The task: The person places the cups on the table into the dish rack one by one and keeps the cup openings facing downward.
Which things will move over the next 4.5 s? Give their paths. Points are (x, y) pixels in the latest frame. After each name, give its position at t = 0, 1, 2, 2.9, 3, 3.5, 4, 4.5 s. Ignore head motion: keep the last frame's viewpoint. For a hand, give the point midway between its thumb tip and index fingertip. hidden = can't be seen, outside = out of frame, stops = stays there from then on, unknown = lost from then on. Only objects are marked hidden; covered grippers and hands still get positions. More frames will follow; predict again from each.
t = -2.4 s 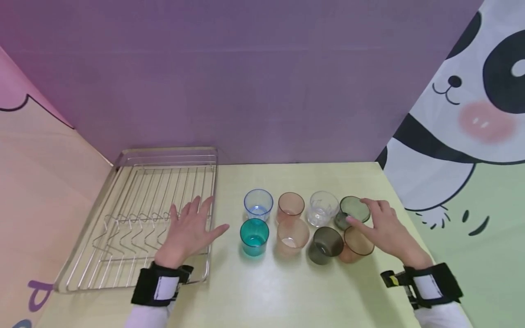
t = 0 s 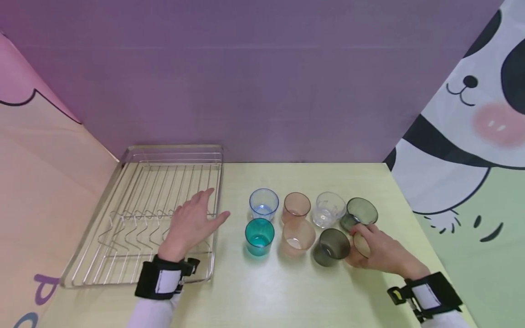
tall pinkish-brown translucent cup: (360, 249) (370, 213) (333, 185) (316, 182) (314, 183) (303, 187) (295, 191) (291, 194)
left hand: (220, 200) (225, 188) (253, 181) (270, 183) (273, 184) (283, 187) (285, 190) (289, 192)
right hand: (351, 249) (370, 210) (337, 182) (323, 179) (321, 180) (310, 184) (302, 187) (297, 188)

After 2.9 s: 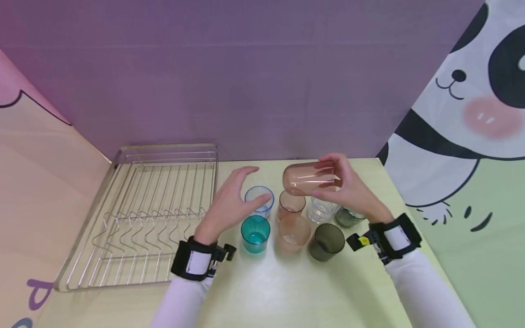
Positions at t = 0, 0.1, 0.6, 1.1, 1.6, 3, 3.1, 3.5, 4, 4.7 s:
tall pinkish-brown translucent cup: (311, 179) (308, 180) (298, 184) (289, 188) (286, 191) (227, 187) (219, 187) (203, 191) (182, 205) (185, 234)
left hand: (265, 181) (268, 182) (278, 185) (281, 187) (284, 189) (227, 186) (220, 186) (203, 189) (186, 203) (190, 232)
right hand: (317, 176) (315, 176) (305, 180) (297, 183) (292, 185) (313, 182) (314, 181) (321, 179) (327, 178) (343, 176)

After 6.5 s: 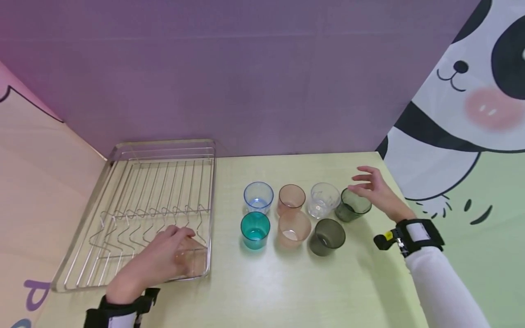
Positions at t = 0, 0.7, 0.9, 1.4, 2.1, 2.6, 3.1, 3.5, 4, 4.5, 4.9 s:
left hand: (194, 254) (195, 254) (196, 253) (203, 250) (206, 245) (207, 217) (219, 195) (226, 195) (243, 199) (252, 196) (252, 195)
right hand: (355, 176) (359, 178) (360, 178) (362, 178) (364, 177) (364, 176) (356, 181) (346, 193) (344, 202) stops

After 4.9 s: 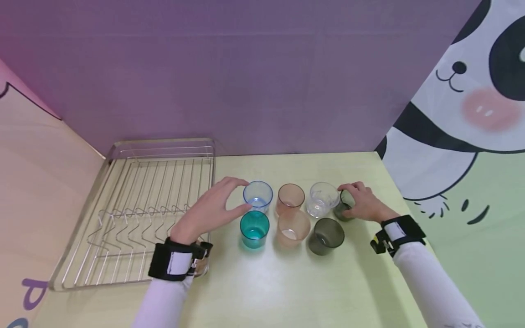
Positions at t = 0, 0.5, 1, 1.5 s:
faceted gray-green translucent cup: (349, 204) (361, 185) (346, 165) (320, 171)
left hand: (251, 195) (245, 188) (254, 183) (266, 182)
right hand: (342, 202) (357, 180) (347, 159) (323, 165)

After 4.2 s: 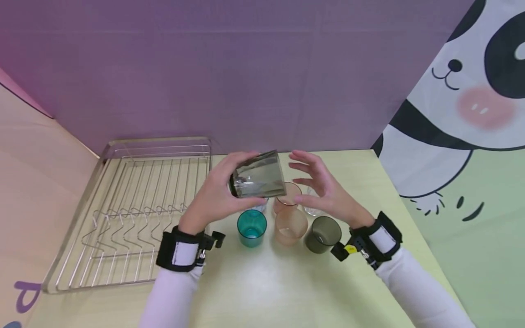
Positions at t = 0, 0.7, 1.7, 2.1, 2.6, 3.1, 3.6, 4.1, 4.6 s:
faceted gray-green translucent cup: (258, 176) (217, 171) (166, 184) (154, 195) (144, 213) (141, 227) (140, 242) (139, 249) (141, 252)
left hand: (263, 178) (220, 173) (170, 184) (160, 195) (149, 211) (148, 225) (145, 240) (143, 246) (143, 247)
right hand: (294, 174) (313, 170) (334, 166) (339, 168) (344, 170) (344, 169) (346, 171) stops

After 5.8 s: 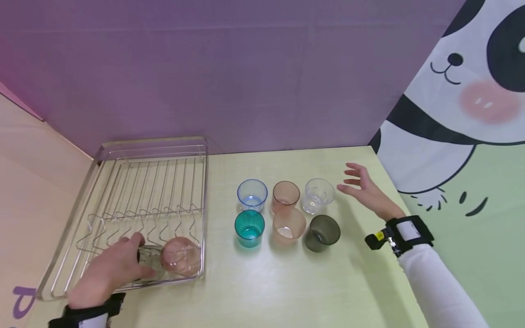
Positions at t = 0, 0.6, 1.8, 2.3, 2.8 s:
left hand: (154, 257) (154, 256) (158, 222) (175, 198) (200, 189)

